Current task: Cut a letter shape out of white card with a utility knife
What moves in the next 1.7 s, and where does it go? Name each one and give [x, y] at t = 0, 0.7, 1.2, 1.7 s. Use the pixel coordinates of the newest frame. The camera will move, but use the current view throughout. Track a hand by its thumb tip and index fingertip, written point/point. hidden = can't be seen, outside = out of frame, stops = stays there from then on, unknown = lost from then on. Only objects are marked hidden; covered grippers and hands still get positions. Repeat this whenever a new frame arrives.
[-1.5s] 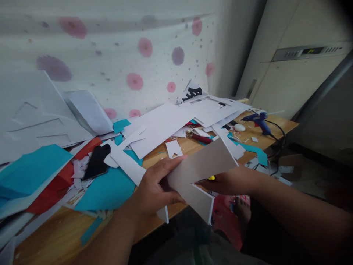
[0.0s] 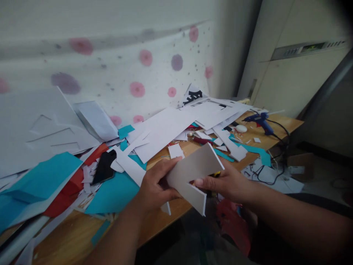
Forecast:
white card letter cutout: [190, 174] [192, 175] [168, 151] [146, 145]
yellow and black utility knife: [216, 174] [211, 165] [209, 160] [190, 151]
left hand: [185, 194]/[180, 159] [185, 192]/[182, 160] [172, 169]/[159, 143] [159, 154]/[144, 142]
right hand: [194, 182]/[194, 183] [189, 185]/[188, 180] [197, 151]/[202, 156] [186, 153]/[183, 147]

